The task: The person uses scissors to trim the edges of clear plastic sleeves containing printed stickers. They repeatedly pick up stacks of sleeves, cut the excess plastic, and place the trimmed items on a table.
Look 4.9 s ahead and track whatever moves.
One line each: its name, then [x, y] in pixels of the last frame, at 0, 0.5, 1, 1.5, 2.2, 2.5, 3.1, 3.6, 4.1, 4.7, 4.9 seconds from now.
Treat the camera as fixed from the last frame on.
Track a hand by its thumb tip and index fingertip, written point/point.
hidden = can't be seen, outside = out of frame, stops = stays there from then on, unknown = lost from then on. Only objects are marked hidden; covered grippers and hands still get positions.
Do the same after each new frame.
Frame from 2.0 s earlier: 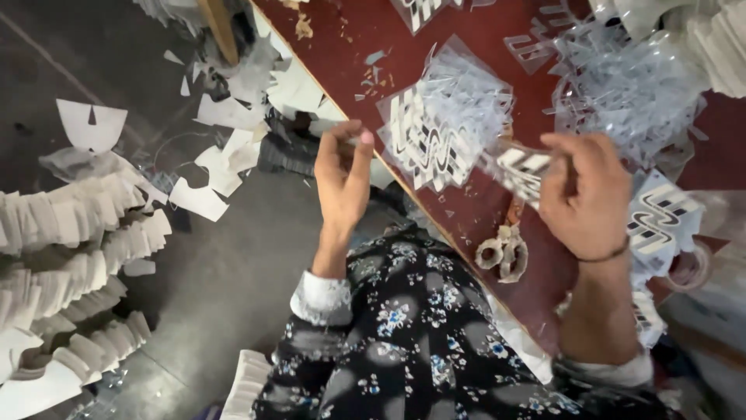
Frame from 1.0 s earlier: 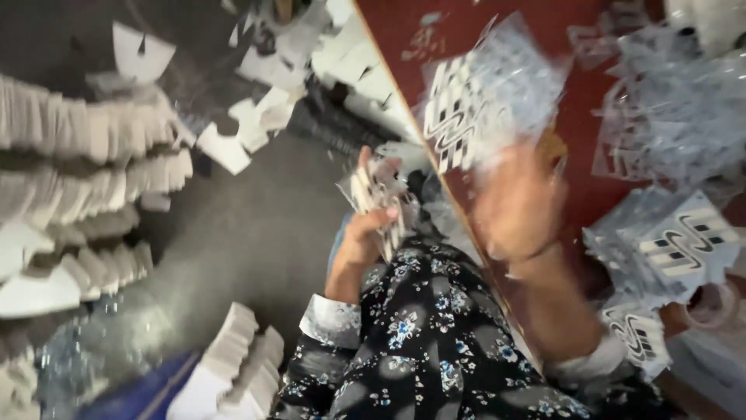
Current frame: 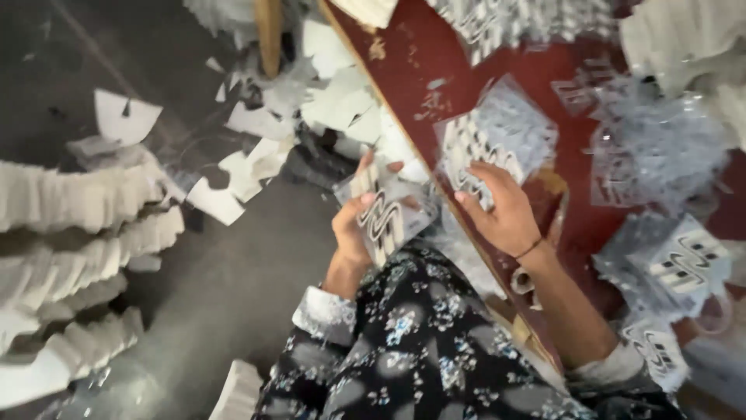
stack of clear plastic sleeves with printed stickers: [382, 212] [375, 204] [399, 206] [414, 215] [402, 199] [391, 192] [404, 199] [395, 207] [393, 205] [403, 209] [407, 218]
left hand: [362, 190]/[368, 142] [355, 186]/[366, 139] [401, 195]/[381, 142] [380, 194]/[395, 157] [383, 190]/[406, 168] [377, 174]/[372, 136] [406, 185]/[391, 140] [391, 194]/[381, 148] [392, 202]/[374, 147] [380, 201]/[399, 148] [383, 206]/[406, 146]
right hand: [456, 188]/[466, 162] [515, 147]/[515, 135] [593, 163]/[592, 159] [481, 208]/[491, 178] [460, 196]/[472, 172] [486, 181]/[496, 160] [459, 204]/[485, 180] [454, 191]/[458, 176] [485, 203]/[483, 196] [434, 218]/[447, 178] [464, 185]/[466, 177]

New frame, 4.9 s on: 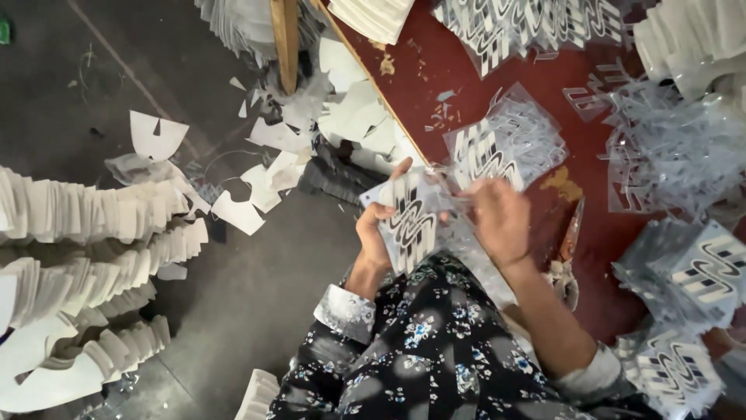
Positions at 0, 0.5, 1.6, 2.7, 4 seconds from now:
stack of clear plastic sleeves with printed stickers: [409, 219] [401, 210] [417, 204] [403, 197] [410, 198]
left hand: [386, 206]/[409, 154] [374, 185]/[396, 151] [408, 197]/[408, 147] [395, 192]/[388, 147] [400, 187]/[382, 150]
right hand: [465, 191]/[467, 184] [472, 187]/[484, 160] [427, 231]/[422, 217] [528, 160]/[527, 149] [489, 177]/[490, 168]

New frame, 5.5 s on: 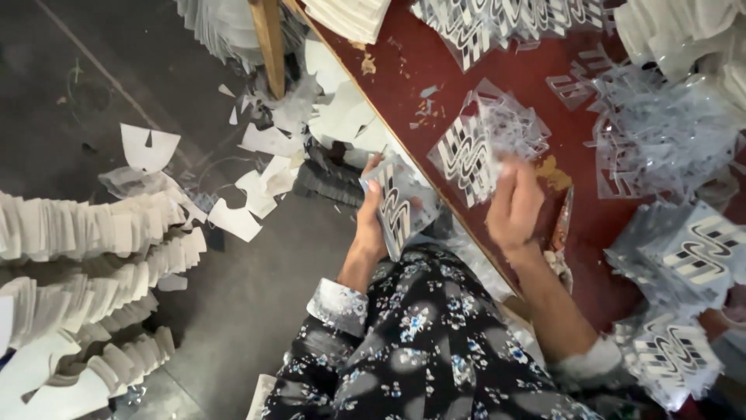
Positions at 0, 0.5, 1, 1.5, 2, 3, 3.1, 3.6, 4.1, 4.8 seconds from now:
stack of clear plastic sleeves with printed stickers: [396, 208] [399, 204] [390, 201] [393, 207] [394, 208] [377, 201] [374, 200] [393, 205] [361, 194] hidden
left hand: [372, 183]/[380, 157] [394, 198]/[376, 153] [389, 201]/[371, 158] [398, 205]/[375, 159] [378, 198]/[370, 164] [356, 194]/[353, 152] [358, 196]/[352, 154] [376, 216]/[374, 157] [327, 212]/[331, 145] [437, 177]/[436, 175]
right hand: [498, 178]/[492, 166] [477, 178]/[480, 156] [459, 174]/[459, 170] [521, 157]/[521, 154] [472, 189]/[479, 173] [497, 181]/[501, 178] [520, 161]/[526, 155] [437, 202]/[433, 189] [506, 194]/[517, 173] [435, 239]/[450, 216]

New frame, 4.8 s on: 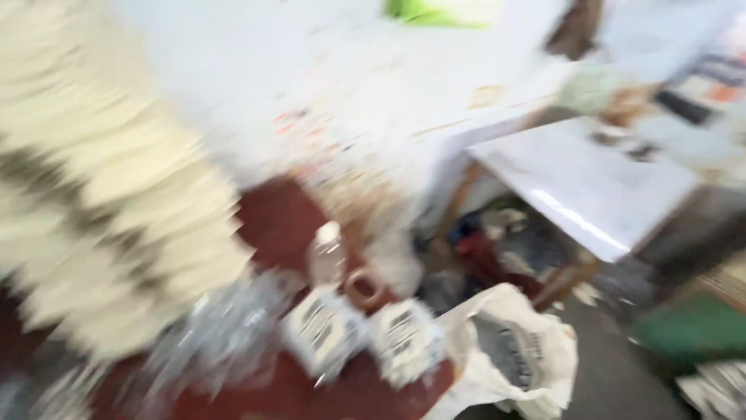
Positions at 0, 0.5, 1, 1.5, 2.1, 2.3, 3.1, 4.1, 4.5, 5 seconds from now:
scissors with cloth-wrapped handles: outside outside outside outside outside outside [282, 400] outside outside outside
left hand: [271, 335]/[272, 329] [320, 327]/[320, 307] unknown

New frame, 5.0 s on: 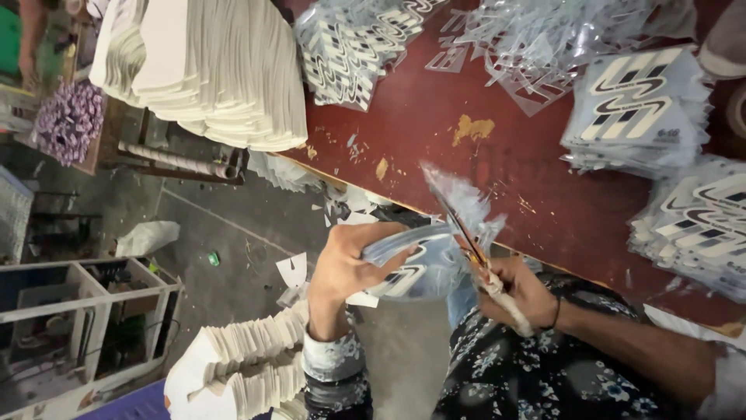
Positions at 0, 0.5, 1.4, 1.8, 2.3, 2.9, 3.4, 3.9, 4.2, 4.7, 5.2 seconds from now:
scissors with cloth-wrapped handles: [480, 262] [479, 275] [443, 268] [463, 264] [470, 263] [494, 269] [509, 246] [516, 284] [518, 281] [552, 269] [523, 290]
stack of clear plastic sleeves with printed stickers: [414, 259] [379, 190] [362, 240] [364, 248] [383, 242] [400, 253] [427, 256] [425, 276] [419, 277] [460, 282] [441, 282]
left hand: [407, 251]/[409, 233] [366, 175]/[361, 159] [354, 229]/[338, 214] [329, 310]/[338, 227] [402, 245]/[385, 224] [413, 257]/[404, 236] [448, 269]/[439, 245] [448, 291]/[437, 269] [444, 287]/[434, 274] [470, 298]/[471, 268] [454, 295]/[451, 276]
right hand: [478, 306]/[484, 292] [481, 332]/[483, 308] [445, 311]/[435, 267] [461, 300]/[450, 270] [454, 295]/[442, 261] [455, 307]/[445, 269] [487, 328]/[473, 284] [554, 406]/[544, 358] [572, 342]/[562, 308] [503, 307]/[486, 278] [514, 344]/[495, 298]

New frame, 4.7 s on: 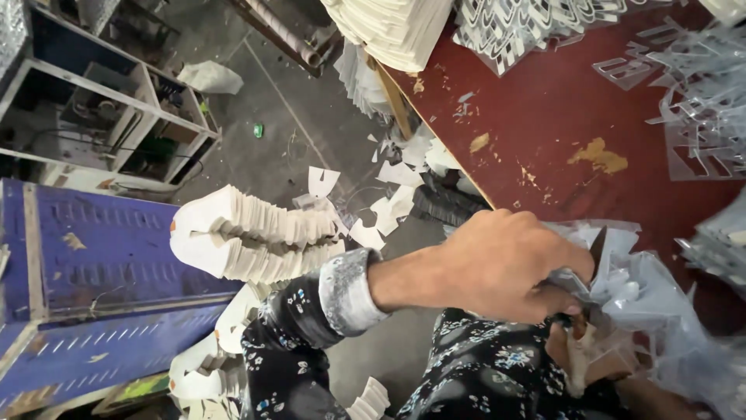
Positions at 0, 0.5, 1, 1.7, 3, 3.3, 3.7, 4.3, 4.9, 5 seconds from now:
scissors with cloth-wrapped handles: [577, 321] [558, 319] [563, 311] [619, 264] [566, 278] [559, 286] [560, 289] [577, 306] [587, 319] [588, 316]
stack of clear plastic sleeves with printed stickers: [563, 288] [555, 277] [563, 281] [523, 149] [560, 196] [543, 202] [553, 224] [536, 265] [532, 286] [534, 287]
left hand: [565, 309]/[585, 282] [564, 298]/[570, 279] [571, 299]/[576, 279] [545, 144]/[541, 120] [566, 194]/[568, 167] [536, 211]/[545, 179] [555, 261]/[562, 206] [563, 282]/[546, 261] [561, 288]/[563, 275] [565, 289]/[555, 274]
right hand: [520, 326]/[521, 293] [531, 366]/[541, 317] [529, 339]/[537, 286] [634, 351]/[595, 254] [532, 306]/[544, 281] [543, 308]/[552, 297] [538, 315]/[541, 293] [541, 349]/[574, 260] [563, 402]/[566, 287] [570, 410]/[563, 283]

